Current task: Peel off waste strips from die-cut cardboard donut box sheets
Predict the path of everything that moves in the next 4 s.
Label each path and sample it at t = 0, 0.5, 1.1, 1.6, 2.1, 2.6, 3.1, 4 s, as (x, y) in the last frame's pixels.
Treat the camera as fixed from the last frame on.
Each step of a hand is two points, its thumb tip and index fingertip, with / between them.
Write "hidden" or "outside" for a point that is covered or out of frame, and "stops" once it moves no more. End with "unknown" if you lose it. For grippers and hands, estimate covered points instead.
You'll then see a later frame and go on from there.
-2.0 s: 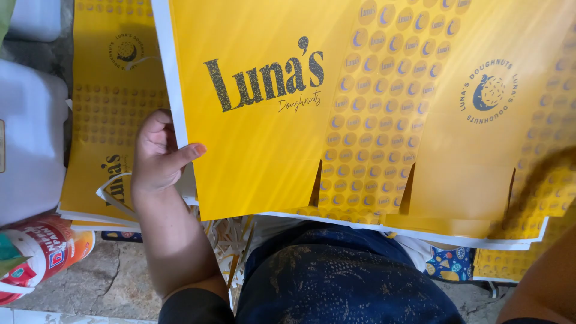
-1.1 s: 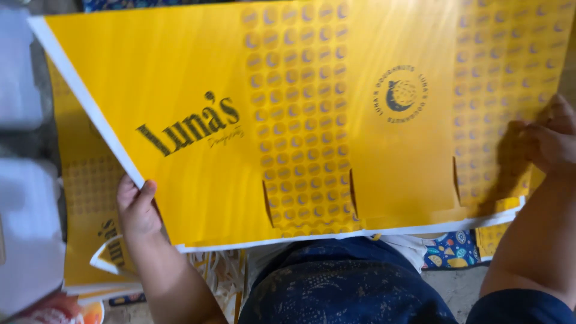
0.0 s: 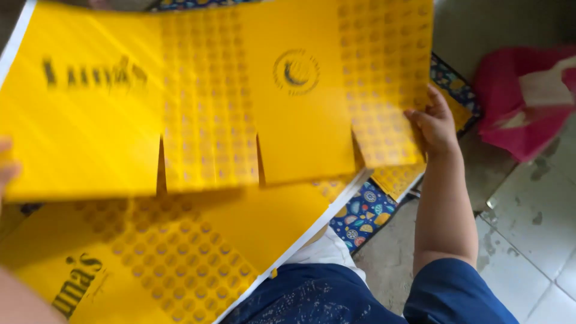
yellow die-cut donut box sheet: (248, 90) (367, 25) (356, 54) (352, 64) (360, 55) (352, 66) stops
left hand: (29, 163)/(18, 138) outside outside (273, 13)/outside (146, 27)/outside outside (21, 267)/outside outside
right hand: (405, 112)/(418, 85) (458, 117)/(490, 104) (413, 134)/(430, 137) (414, 138)/(434, 132) (418, 141)/(433, 139) (354, 82)/(356, 71) (151, 178)/(125, 157) (72, 226)/(41, 205)

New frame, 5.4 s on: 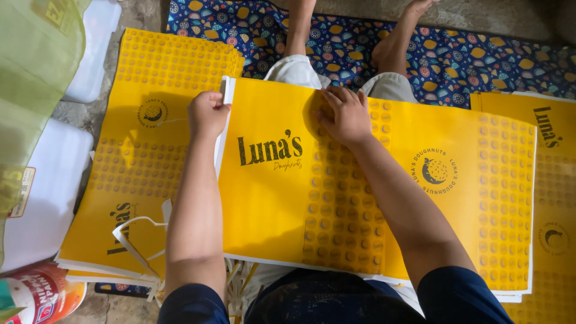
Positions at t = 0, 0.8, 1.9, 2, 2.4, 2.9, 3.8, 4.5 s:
long white cardboard waste strip: (229, 256) (244, 116) (249, 120) (249, 120) (250, 121) (250, 124) (241, 131) (229, 130)
left hand: (225, 106)/(222, 99) (240, 134)/(233, 129) (239, 133)/(239, 124) (240, 134)/(240, 125) (240, 133)/(244, 129) (241, 133)/(243, 128) (236, 126)/(240, 119) (231, 130)/(243, 124)
right hand: (318, 115)/(322, 91) (246, 107)/(257, 72) (252, 118)/(265, 76) (251, 118)/(265, 76) (247, 122)/(268, 74) (257, 122)/(271, 73) (270, 124)/(278, 72) (271, 118)/(288, 93)

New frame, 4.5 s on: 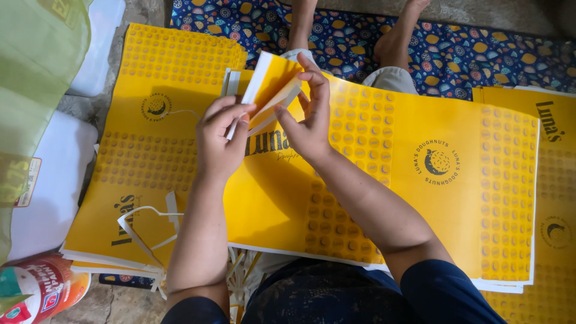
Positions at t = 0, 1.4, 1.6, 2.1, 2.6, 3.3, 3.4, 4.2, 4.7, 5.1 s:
yellow die-cut donut box sheet: (392, 178) hidden (386, 177) (389, 175) (389, 174) (362, 147) (364, 144) (373, 148) (373, 152) (370, 147)
long white cardboard waste strip: (237, 121) (203, 173) (207, 212) (207, 291) (247, 237) (293, 184) (311, 188) (361, 165) (333, 149) (339, 191)
left hand: (242, 116)/(254, 111) (196, 168)/(193, 163) (213, 202)/(205, 188) (198, 291)/(210, 242) (247, 245)/(261, 218) (226, 214)/(247, 169) (234, 199)/(261, 169) (308, 166)/(324, 149) (286, 143)/(300, 136) (281, 144)/(297, 141)

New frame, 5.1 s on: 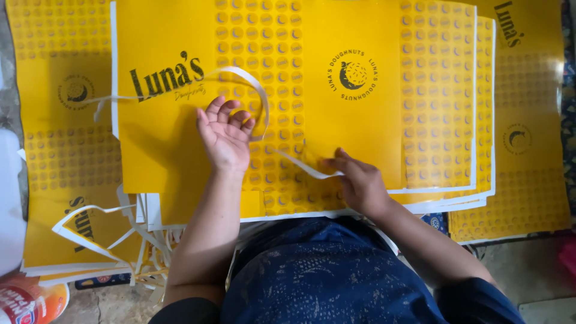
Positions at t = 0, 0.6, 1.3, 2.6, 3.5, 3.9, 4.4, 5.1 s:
yellow die-cut donut box sheet: (303, 95) (309, 87) (270, 89) (283, 86) (280, 80) (283, 79) (283, 75) (274, 83)
long white cardboard waste strip: (279, 151) (307, 171) (269, 193) (277, 204) (283, 187) (287, 199) (284, 190) (291, 176)
left hand: (201, 111)/(222, 103) (317, 189)/(308, 189) (274, 182)/(275, 154) (345, 183)/(349, 143) (341, 186)/(347, 145) (344, 186)/(350, 144) (343, 186)/(350, 144) (344, 185)/(346, 148)
right hand: (335, 178)/(325, 165) (383, 187)/(389, 160) (356, 185)/(376, 153) (453, 149)/(447, 156) (453, 75)/(454, 88) (434, 49)/(436, 71) (434, 9)/(443, 27) (349, 105)/(352, 92)

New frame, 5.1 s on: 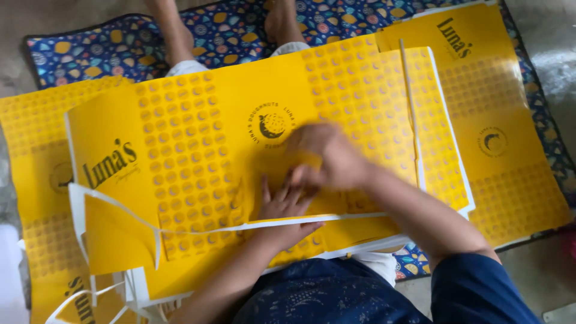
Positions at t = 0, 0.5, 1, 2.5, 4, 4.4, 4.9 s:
yellow die-cut donut box sheet: (232, 144) (224, 160) stops
long white cardboard waste strip: (270, 222) (274, 191) (275, 190) (182, 308) (392, 300) (394, 306) (264, 197)
left hand: (323, 223)/(318, 186) (280, 248)/(284, 246) (229, 246)/(224, 221) (74, 248)/(79, 245) (315, 208)/(308, 212) (303, 202)/(291, 214) (152, 146)/(173, 154)
right hand: (298, 155)/(301, 142) (298, 214)/(302, 206) (401, 176)/(383, 180) (217, 304)/(220, 280) outside (422, 305)/(417, 323) (294, 232)/(287, 237)

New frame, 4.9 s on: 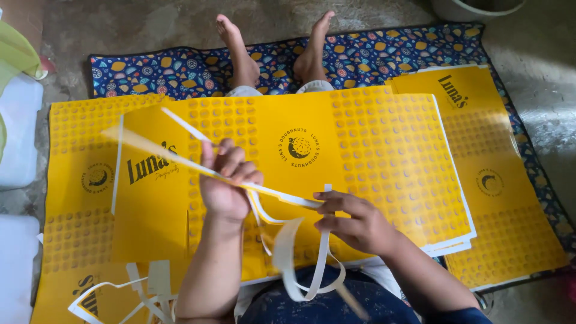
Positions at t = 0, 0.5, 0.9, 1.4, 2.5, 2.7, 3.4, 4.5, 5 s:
long white cardboard waste strip: (288, 200) (277, 179) (263, 174) (261, 185) (314, 201) (312, 198) (246, 185) (227, 176) (293, 194)
left hand: (206, 144)/(224, 151) (156, 138)/(192, 135) (202, 205)/(233, 136) (175, 151)/(213, 153) (332, 214)/(320, 192) (335, 215)/(326, 199) (251, 165)/(259, 172) (185, 146)/(200, 149) (303, 195)/(307, 187)
right hand: (322, 224)/(316, 228) (330, 201)/(327, 198) (410, 201)/(417, 185) (305, 209)/(294, 199) (325, 204)/(309, 185) (316, 202)/(300, 188) (340, 175)/(341, 139) (303, 213)/(300, 189) (306, 182)/(314, 189)

